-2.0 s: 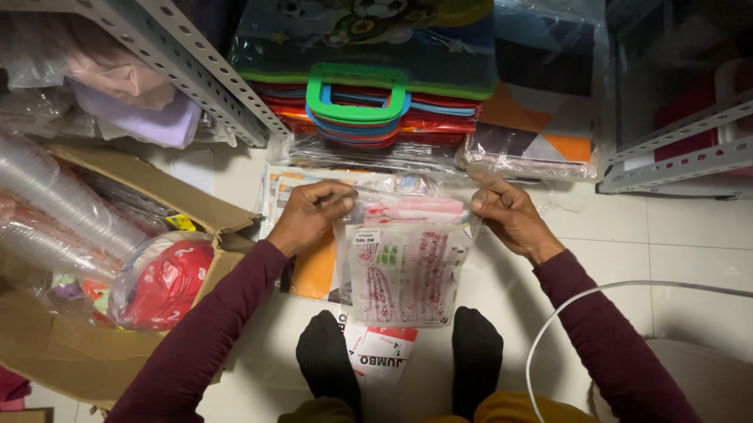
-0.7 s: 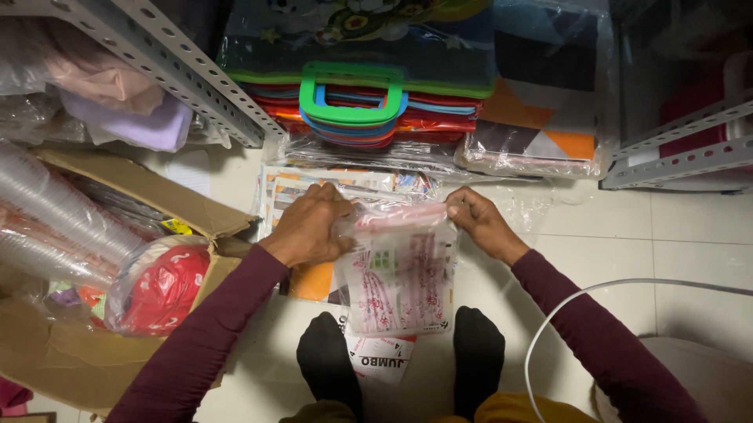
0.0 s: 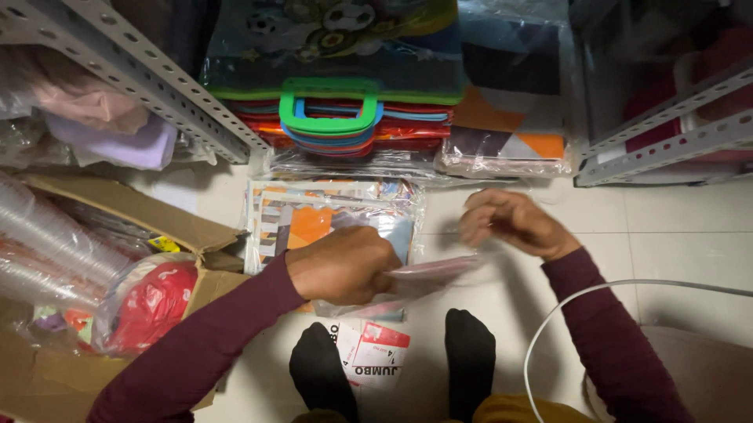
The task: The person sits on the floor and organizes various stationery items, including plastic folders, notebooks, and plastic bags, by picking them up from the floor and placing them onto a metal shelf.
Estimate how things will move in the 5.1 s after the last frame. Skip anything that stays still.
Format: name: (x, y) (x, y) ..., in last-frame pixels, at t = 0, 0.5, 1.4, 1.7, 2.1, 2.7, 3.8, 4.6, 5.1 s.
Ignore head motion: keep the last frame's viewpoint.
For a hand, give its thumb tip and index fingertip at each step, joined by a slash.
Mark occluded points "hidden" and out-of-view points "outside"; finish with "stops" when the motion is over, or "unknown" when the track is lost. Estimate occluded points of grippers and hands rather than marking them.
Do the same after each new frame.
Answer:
pink floral cloth in plastic packet: (412, 280) (686, 156) (531, 106) (523, 95) (526, 90) (522, 99) (502, 94) stops
orange, grey and blue color-block packet: (347, 235) (347, 235) (347, 235) (347, 235) (347, 235) (347, 235) (348, 257) (344, 279) (366, 269)
left hand: (385, 285)/(376, 278) (518, 166)/(521, 162) (519, 156)/(518, 151) (516, 145)/(513, 141) (514, 129)/(518, 124) (506, 157)/(506, 151) (357, 222)/(358, 212) (324, 244)/(329, 231) (326, 247)/(320, 237)
right hand: (505, 220)/(466, 220) (590, 186)/(587, 175) (588, 112)/(576, 104) (583, 150)/(584, 159) (566, 151)/(573, 159) (561, 156)/(551, 154) (565, 175)/(569, 189) (438, 250)/(436, 243) (424, 241)/(419, 248)

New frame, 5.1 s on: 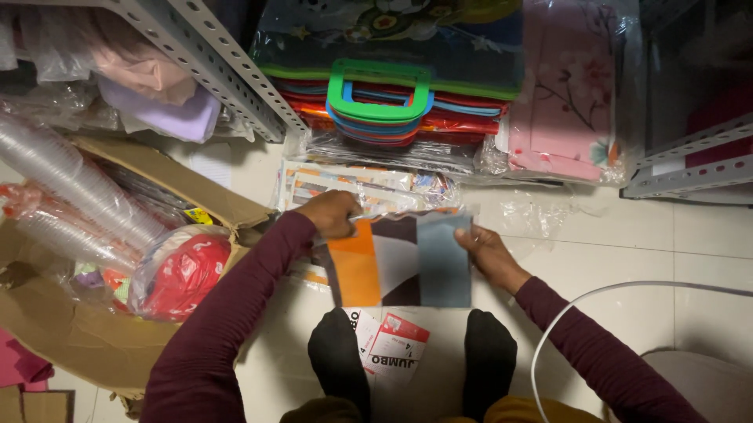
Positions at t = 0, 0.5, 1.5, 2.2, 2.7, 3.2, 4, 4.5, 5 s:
orange, grey and blue color-block packet: (398, 258) (408, 252) (405, 266) (459, 265) (489, 269) (481, 183) (609, 137) (562, 112) (558, 118)
left hand: (357, 231)/(352, 221) (352, 214)/(354, 200) (381, 259)/(374, 253) (438, 323)/(447, 284) (439, 309)/(461, 264) (448, 182)/(458, 170) (512, 174)/(512, 151) (489, 161)/(486, 168) (487, 164)/(473, 173)
right hand: (456, 236)/(449, 242) (478, 217)/(467, 220) (458, 239)/(455, 243) (467, 239)/(465, 225) (460, 251)/(449, 243) (524, 227)/(515, 227) (680, 128)/(678, 119) (621, 117)/(638, 85) (613, 106)/(620, 90)

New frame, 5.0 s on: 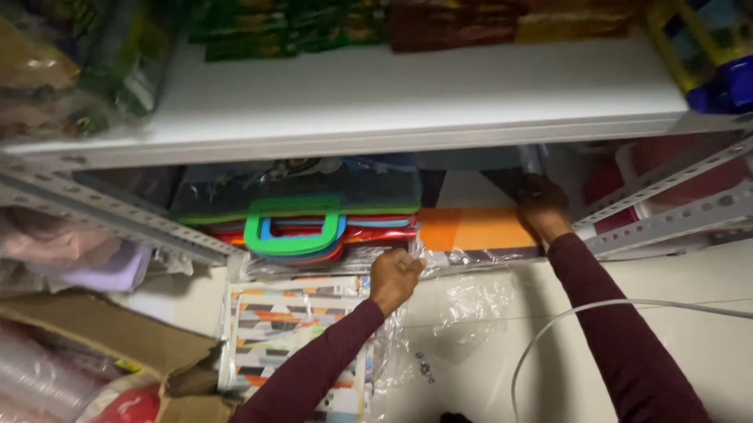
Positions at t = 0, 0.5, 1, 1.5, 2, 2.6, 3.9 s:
orange, grey and blue color-block packet: (476, 209) (478, 186) (477, 192) (477, 192) (477, 192) (477, 192) hidden
packet with geometric striped insert: (296, 355) (293, 356) (301, 366) (294, 363) (303, 391) (346, 326) (488, 260)
left hand: (422, 262)/(412, 272) (306, 336)/(307, 312) (300, 334)/(314, 291) (299, 312)/(311, 285) (303, 327)/(312, 310) (299, 302)/(310, 278) (419, 288)/(425, 265)
right hand: (522, 191)/(524, 177) (520, 207)/(537, 192) (439, 292)/(438, 262) (423, 356)/(416, 328) (415, 381)/(408, 324) (449, 320)/(431, 282) (554, 234)/(548, 223)

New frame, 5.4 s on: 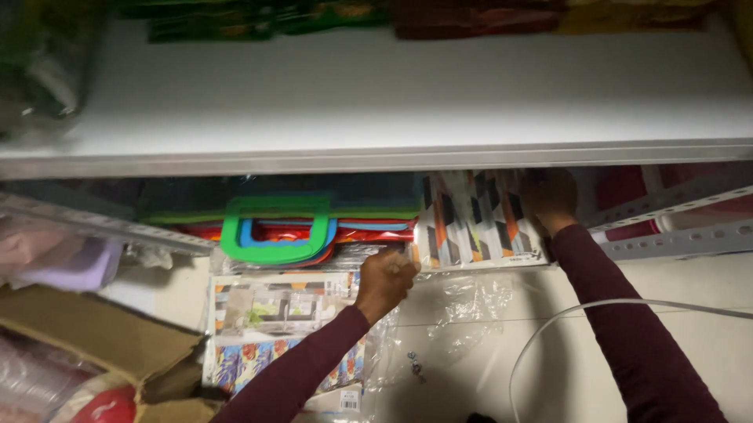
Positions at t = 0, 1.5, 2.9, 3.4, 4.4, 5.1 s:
packet with geometric striped insert: (480, 214) (460, 207) stops
red and blue leaf-print packet: (286, 347) (287, 383) (341, 364) (342, 371) (331, 388) (364, 383)
left hand: (419, 265)/(411, 274) (283, 347)/(288, 332) (300, 347)/(302, 337) (299, 356)/(280, 353) (292, 339)/(300, 327) (321, 393)/(309, 392)
right hand: (522, 171)/(527, 172) (427, 337)/(420, 313) (425, 342)/(419, 341) (425, 339)/(419, 334) outside outside/(421, 406)

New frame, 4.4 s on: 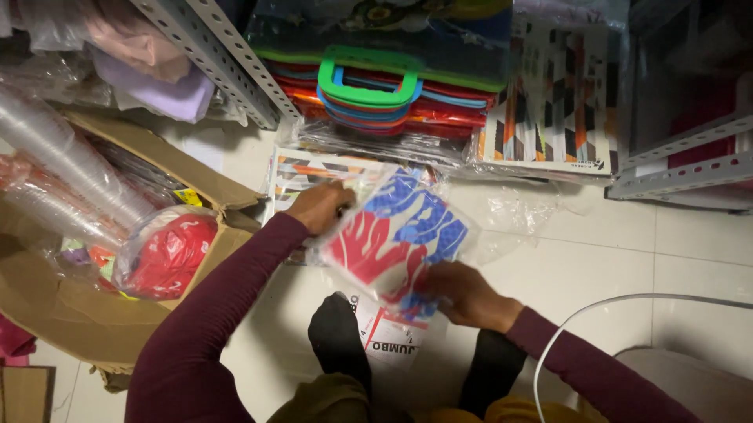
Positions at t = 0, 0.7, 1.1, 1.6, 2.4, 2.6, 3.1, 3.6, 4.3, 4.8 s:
red and blue leaf-print packet: (394, 241) (407, 260) (408, 258) (411, 264) (414, 275) (427, 268) (563, 169) (596, 123) (570, 96) (568, 96)
left hand: (344, 214)/(353, 206) (356, 273)/(344, 271) (367, 269)/(353, 268) (375, 270)/(382, 241) (350, 283)/(352, 275) (357, 268)/(357, 254) (470, 196)/(496, 164) (519, 168)/(504, 144) (501, 159)/(494, 170) (487, 158)/(479, 166)
right hand: (442, 302)/(424, 293) (454, 311)/(448, 296) (453, 283)/(461, 292) (452, 284)/(463, 295) (457, 319)/(439, 291) (472, 331)/(447, 301) (593, 224)/(587, 226) (667, 131)/(669, 134) (602, 118)/(617, 104) (605, 105)/(621, 100)

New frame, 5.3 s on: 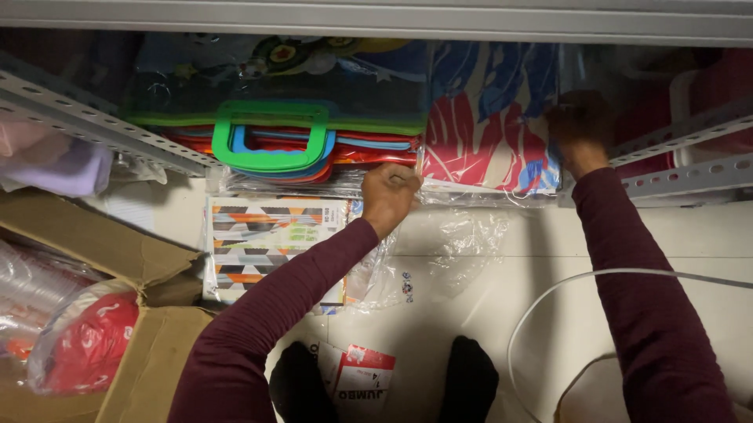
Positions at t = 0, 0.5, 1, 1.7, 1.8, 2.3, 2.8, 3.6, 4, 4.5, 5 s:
orange and grey geometric packet with striped insert: (277, 247) (277, 247) (277, 247) (282, 262) (281, 264) (284, 260) (281, 289) (374, 331) (372, 327) (371, 326) (373, 354)
left hand: (420, 178)/(417, 179) (417, 177)/(415, 177) (409, 229)/(407, 235) (291, 273)/(289, 205) (293, 275)/(284, 202) (293, 272)/(293, 211) (292, 279)/(305, 243) (309, 372)/(329, 355) (308, 339)/(298, 339) (316, 331)/(309, 323) (323, 335)/(325, 318)
right hand: (545, 108)/(561, 103) (545, 113)/(559, 106) (459, 217)/(481, 165) (430, 252)/(425, 224) (421, 261)/(414, 234) (401, 301)/(394, 281) (402, 325)/(397, 306) (415, 307)/(407, 290) (408, 307)/(399, 310) (411, 326)/(407, 315) (396, 351)/(374, 330)

